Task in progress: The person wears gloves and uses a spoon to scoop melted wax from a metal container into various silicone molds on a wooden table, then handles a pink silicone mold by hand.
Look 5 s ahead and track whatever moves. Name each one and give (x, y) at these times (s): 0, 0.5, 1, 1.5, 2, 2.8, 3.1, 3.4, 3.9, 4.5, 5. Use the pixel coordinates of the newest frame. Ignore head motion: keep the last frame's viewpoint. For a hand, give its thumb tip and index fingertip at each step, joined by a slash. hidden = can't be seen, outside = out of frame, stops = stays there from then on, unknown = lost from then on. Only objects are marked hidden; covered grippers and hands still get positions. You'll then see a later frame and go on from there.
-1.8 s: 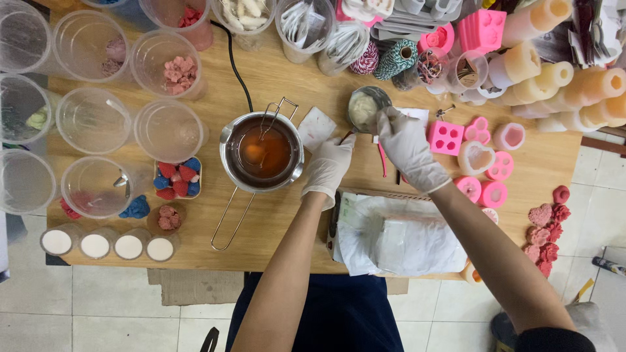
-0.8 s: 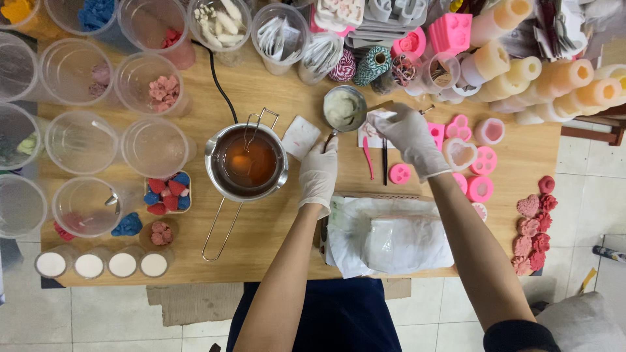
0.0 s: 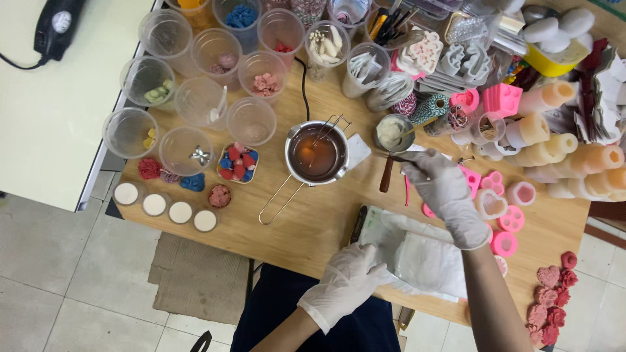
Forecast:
black tweezers: (399, 158) (312, 161) (302, 165) (313, 174) (276, 190) (305, 203) (321, 200) (480, 184) (469, 181) (440, 171) (321, 151)
left hand: (385, 265)/(370, 255) (359, 280)/(349, 273) (353, 277)/(344, 272) (354, 282)/(345, 274) (356, 292)/(345, 284) (363, 303)/(354, 291) (358, 300)/(353, 286) (352, 297)/(350, 276) (356, 286)/(351, 271) (340, 266)/(334, 252) (309, 258)/(306, 243)
right hand: (411, 166)/(411, 157) (337, 156)/(337, 147) (335, 155)/(337, 148) (360, 143)/(371, 146) (349, 151)/(358, 146) (356, 169)/(357, 165) (377, 162)/(380, 159) (478, 166)/(483, 163) (460, 181)/(462, 187) (432, 166)/(436, 160) (337, 159)/(338, 149)

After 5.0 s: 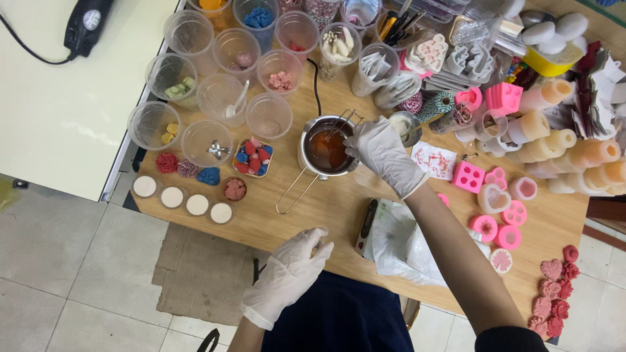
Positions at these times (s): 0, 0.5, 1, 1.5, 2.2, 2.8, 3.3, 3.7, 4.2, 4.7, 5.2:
black tweezers: (345, 138) (343, 137) (338, 132) (345, 140) (349, 139) (335, 133) (337, 127) (355, 143) (349, 144) (388, 140) (490, 168)
left hand: (329, 247)/(323, 234) (324, 245)/(319, 234) (326, 248)/(321, 235) (327, 252)/(320, 242) (333, 260)/(325, 249) (338, 275)/(331, 265) (341, 281)/(334, 270) (343, 281)/(335, 270) (344, 282)/(337, 272) (345, 280)/(339, 265) (344, 271)/(337, 260)
right hand: (349, 153)/(350, 144) (348, 147)/(354, 141) (348, 147)/(348, 138) (350, 148)/(352, 139) (359, 141)/(366, 136) (338, 135)/(345, 128) (341, 131)/(353, 132) (360, 140)/(371, 139) (367, 133)/(370, 123) (397, 138)/(408, 139) (501, 166)/(506, 172)

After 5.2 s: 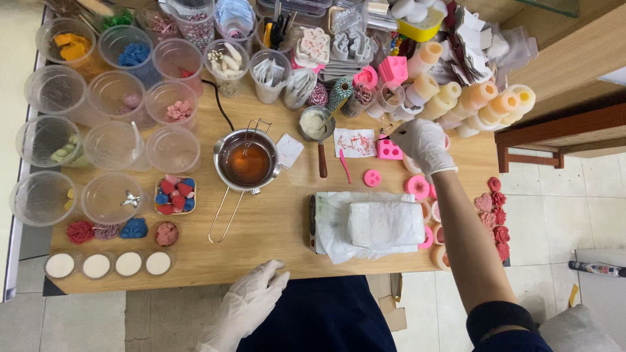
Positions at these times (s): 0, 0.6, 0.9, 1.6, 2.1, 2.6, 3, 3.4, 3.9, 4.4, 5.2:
black tweezers: (389, 137) (368, 150) (372, 145) (234, 150) (241, 147) (254, 150) (251, 150) (247, 147) (255, 142) stops
bent metal wire holder: (248, 136) (248, 136) (248, 136) hidden hidden (257, 165) (263, 168) stops
left hand: (285, 277)/(279, 268) (300, 262)/(291, 255) (298, 262)/(289, 255) (248, 256)/(242, 252) (241, 257)/(236, 253) (240, 259)/(236, 255) (244, 259)/(239, 256) (247, 258)/(242, 256) (248, 260)/(242, 256) (259, 266)/(251, 259) (278, 279)/(269, 275)
right hand: (396, 133)/(402, 137) (373, 149)/(376, 151) (375, 147)/(378, 147) (243, 154)/(246, 147) (247, 152)/(249, 144) (258, 152)/(262, 146) (254, 153)/(260, 146) (252, 152)/(261, 148) (262, 144)/(268, 135) (264, 136)/(266, 131) (266, 137)/(264, 135)

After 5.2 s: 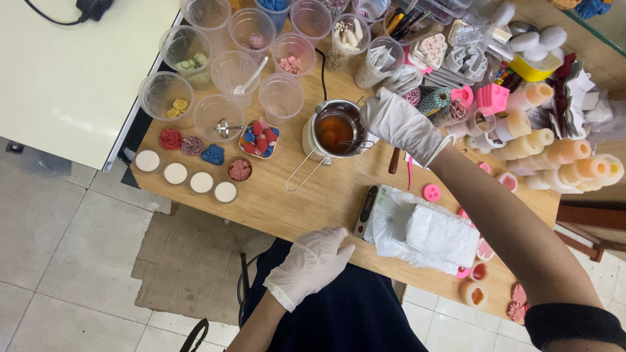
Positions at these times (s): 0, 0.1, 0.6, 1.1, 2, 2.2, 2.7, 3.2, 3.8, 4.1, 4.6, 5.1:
black tweezers: (358, 117) (350, 115) (365, 118) (459, 161) (430, 134) (388, 130) (354, 141) (358, 131) (360, 130) (362, 126) (354, 137) (356, 140)
left hand: (350, 247)/(339, 241) (351, 248)/(341, 240) (350, 253)/(342, 240) (355, 249)/(344, 240) (352, 233)/(342, 223) (345, 229)/(336, 219) (307, 177)/(288, 156) (312, 183)/(292, 161) (322, 181)/(306, 161) (322, 181)/(305, 161) (323, 183)/(306, 164) (348, 183)/(343, 189)
right hand: (374, 117)/(375, 114) (377, 114)/(376, 112) (381, 120)/(386, 119) (463, 163)/(465, 167) (437, 139)/(438, 132) (399, 137)/(398, 131) (375, 144)/(380, 136) (369, 128)/(379, 123) (362, 131)/(371, 125) (365, 128)/(371, 122) (363, 137)/(363, 129) (364, 138)/(366, 131)

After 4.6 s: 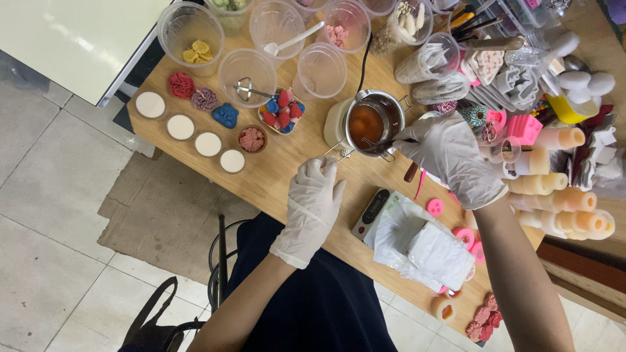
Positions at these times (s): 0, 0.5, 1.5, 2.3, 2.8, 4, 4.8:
black tweezers: (389, 143) (391, 146) (405, 147) (391, 141) (380, 134) (377, 123) (385, 122)
left hand: (343, 182)/(331, 157) (370, 190)/(361, 194) (407, 162)/(405, 160) (398, 153)/(405, 152) (396, 156)/(403, 152) (398, 152)/(408, 153) (407, 183)/(413, 187)
right hand: (399, 146)/(401, 137) (402, 147)/(404, 140) (406, 153)/(414, 143) (395, 137)/(407, 136) (384, 133)/(400, 130) (384, 122)/(392, 121) (387, 135)/(390, 126)

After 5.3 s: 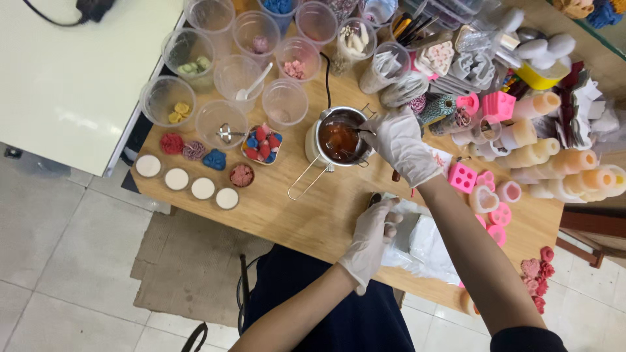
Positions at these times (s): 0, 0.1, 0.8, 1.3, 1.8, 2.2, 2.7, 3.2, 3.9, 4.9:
black tweezers: (363, 131) (373, 132) (378, 140) (375, 146) (462, 168) (439, 163) (438, 166) (435, 161) (436, 158) (441, 173)
left hand: (392, 204)/(400, 202) (390, 207)/(399, 205) (386, 221)/(393, 222) (391, 222)/(397, 222) (382, 221)/(386, 224) (392, 220)/(395, 226) (388, 212)/(391, 218) (385, 211)/(387, 218) stops
right hand: (363, 136)/(367, 130) (374, 137)/(373, 131) (385, 142)/(391, 137) (377, 153)/(382, 145) (462, 174)/(465, 172) (442, 167)/(444, 168) (440, 169)/(444, 169) (438, 164)/(440, 163) (439, 161)/(438, 162) (442, 175)/(446, 176)

